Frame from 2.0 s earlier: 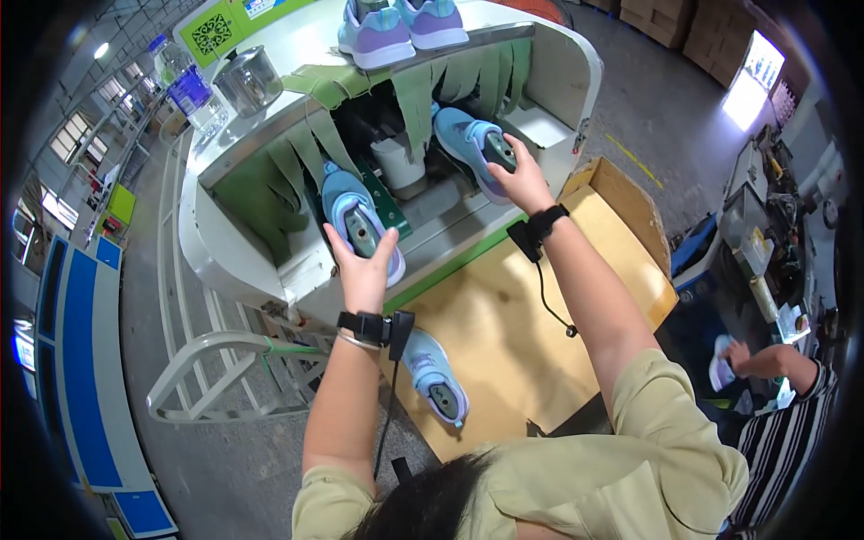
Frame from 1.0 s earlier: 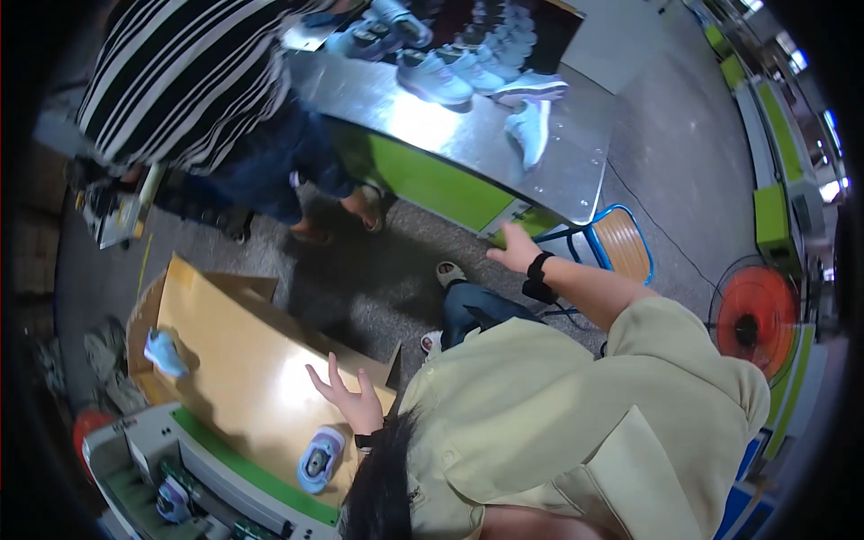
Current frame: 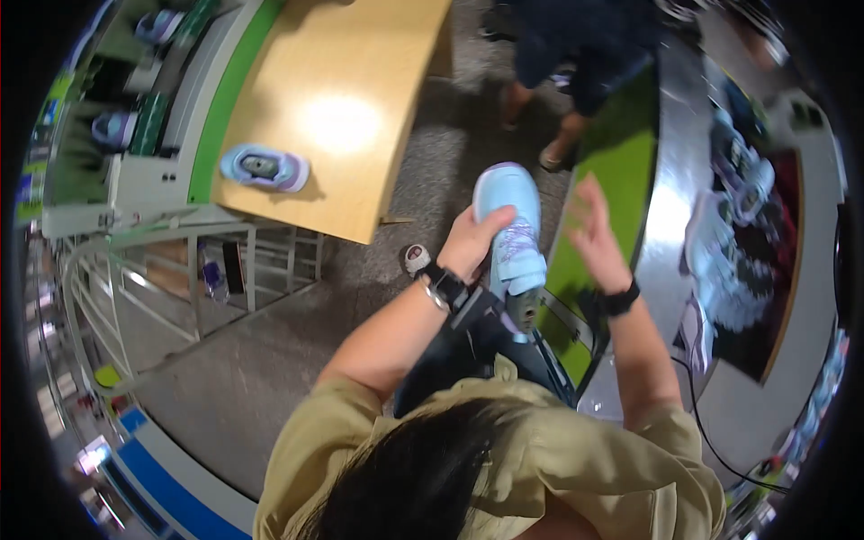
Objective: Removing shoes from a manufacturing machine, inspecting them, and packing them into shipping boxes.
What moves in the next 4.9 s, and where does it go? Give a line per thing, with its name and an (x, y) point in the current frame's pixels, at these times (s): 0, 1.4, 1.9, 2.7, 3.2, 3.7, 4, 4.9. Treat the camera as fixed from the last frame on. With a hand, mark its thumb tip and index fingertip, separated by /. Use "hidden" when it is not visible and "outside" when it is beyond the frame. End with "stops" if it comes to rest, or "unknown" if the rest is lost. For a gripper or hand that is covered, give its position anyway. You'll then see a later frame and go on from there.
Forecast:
light blue sneaker: (512, 240) (443, 191) (422, 239) (448, 246) (442, 239) (352, 225) (347, 202) (329, 193)
left hand: (523, 231)/(524, 212) (405, 189)/(432, 174) (394, 237)/(395, 214) (416, 248)/(424, 240) (414, 249)/(414, 234) (340, 238)/(308, 229) (348, 237)/(324, 220) (337, 230)/(311, 196)
right hand: (568, 248)/(576, 194) (508, 216)/(459, 188) (501, 252)/(458, 230) (516, 252)/(457, 228) (518, 232)/(465, 220) (387, 190)/(384, 136) (384, 204)/(375, 138) (381, 193)/(362, 154)

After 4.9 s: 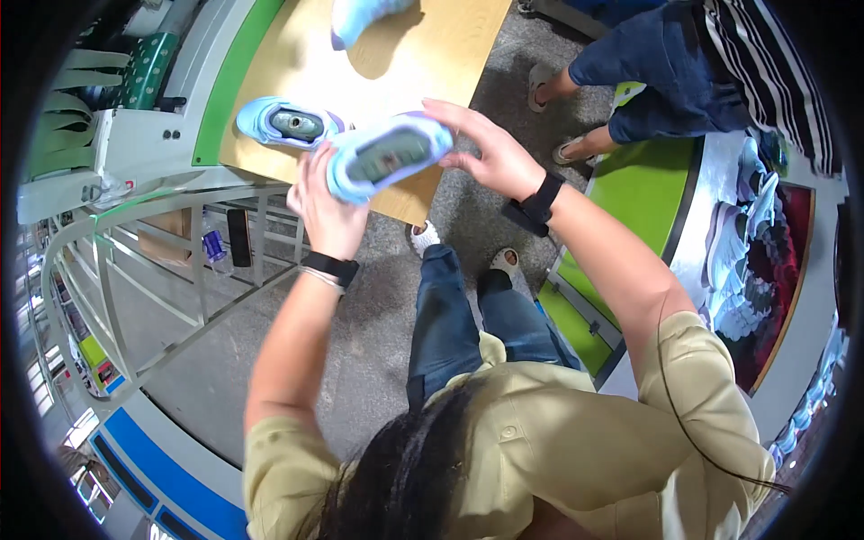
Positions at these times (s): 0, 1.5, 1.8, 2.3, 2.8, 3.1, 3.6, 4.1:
light blue sneaker: (389, 155) (384, 183) (382, 183) (382, 183) (475, 227) (488, 214) stops
left hand: (378, 197)/(352, 155) (344, 181)/(366, 196) (346, 185)/(362, 194) (357, 216)/(366, 198) (464, 257)/(460, 225) (478, 234)/(469, 220) (473, 232)/(464, 214) (471, 234)/(473, 223)
right hand: (446, 163)/(430, 115) (455, 178)/(383, 153) (448, 177)/(381, 154) (452, 173)/(389, 154) (547, 206)/(491, 182) (555, 188)/(497, 171) (552, 172)/(484, 162) (548, 165)/(475, 160)

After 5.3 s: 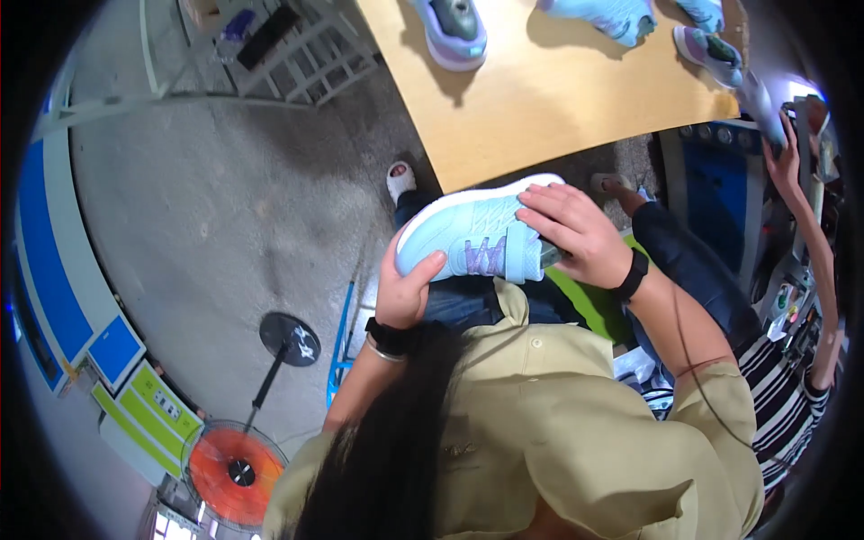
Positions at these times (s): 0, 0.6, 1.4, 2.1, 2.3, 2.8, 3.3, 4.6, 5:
light blue sneaker: (479, 232) (697, 92) (724, 113) outside hidden hidden hidden hidden hidden
light blue sneaker: (601, 13) (601, 13) (642, 32) (585, 1) outside hidden hidden hidden hidden
light blue sneaker: hidden outside outside outside outside outside (599, 2) hidden hidden
left hand: (437, 256)/(423, 211) (500, 14)/outside (633, 44)/(602, 26) (582, 102)/outside (546, 15)/(505, 4) unknown
right hand: (547, 251)/(524, 213) (682, 137)/(670, 135) (704, 146)/(699, 149) (645, 22)/(648, 23) unknown

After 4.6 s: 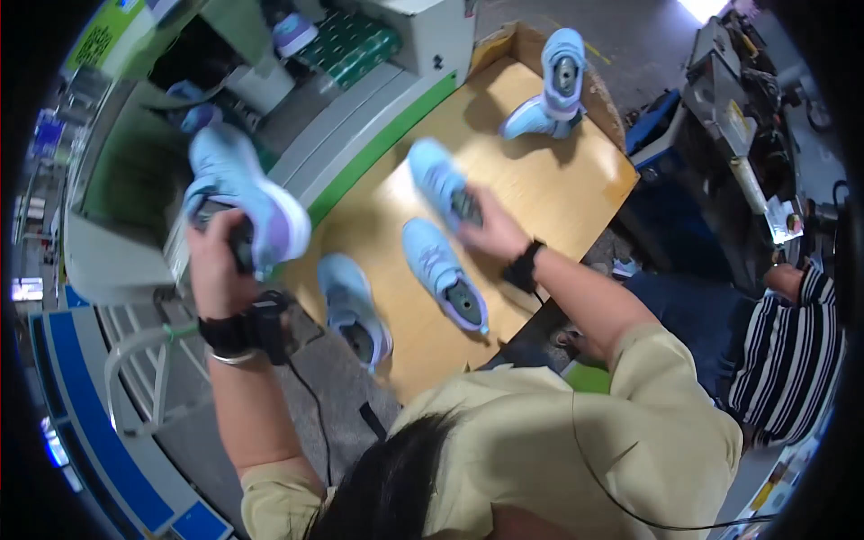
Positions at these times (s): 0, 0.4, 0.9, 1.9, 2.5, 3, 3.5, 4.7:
light blue sneaker: (354, 310) (354, 310) (354, 310) (354, 310) (344, 316) (349, 312) (358, 308) (327, 297)
light blue sneaker: (445, 186) (426, 229) stops
light blue sneaker: (243, 196) (231, 160) (215, 148) (199, 134) (199, 134) (199, 134) hidden hidden
light blue sneaker: (563, 70) (564, 73) (472, 214) (472, 214) (472, 214) (472, 214) (481, 234) (473, 242)
light blue sneaker: outside outside (167, 129) (267, 407) (317, 15) hidden hidden hidden
left hand: (234, 213)/(225, 201) (226, 151)/(208, 150) (209, 135)/(206, 150) (322, 426)/(300, 399) (373, 338)/(338, 326) (377, 323)/(335, 315) (387, 332)/(339, 311) (497, 305)/(454, 260)
right hand: (462, 218)/(468, 181) (552, 89)/(591, 73) (489, 186)/(495, 158) (359, 363)/(351, 303) (319, 27)/outside (411, 99)/(407, 80) (491, 278)/(509, 227) (500, 176)/(526, 157)

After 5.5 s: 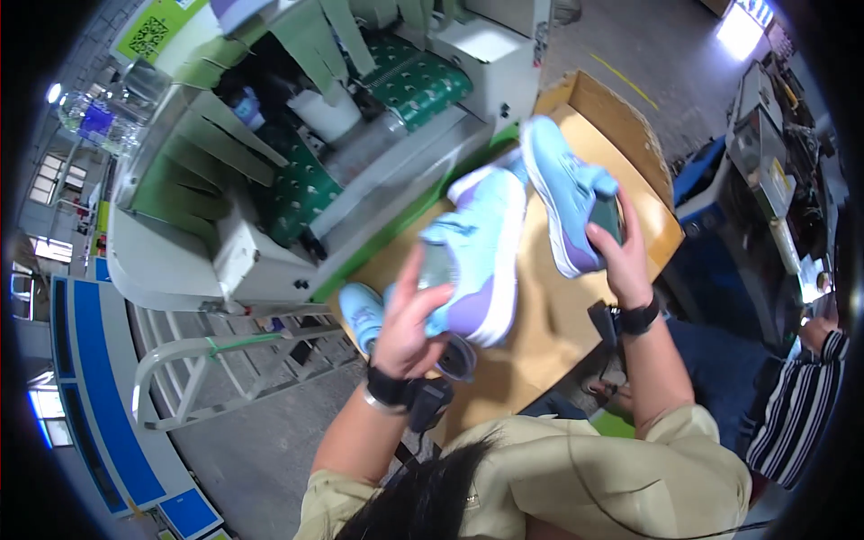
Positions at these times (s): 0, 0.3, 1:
light blue sneaker: (486, 175) (486, 175) (538, 224)
light blue sneaker: (475, 256) (257, 142) (259, 133)
light blue sneaker: (570, 196) (377, 43) hidden
left hand: (447, 286)/(427, 240) (266, 149)/(230, 147) (515, 306)/(457, 278)
right hand: (587, 226)/(607, 182) (394, 54)/(399, 17) (535, 224)/(567, 197)

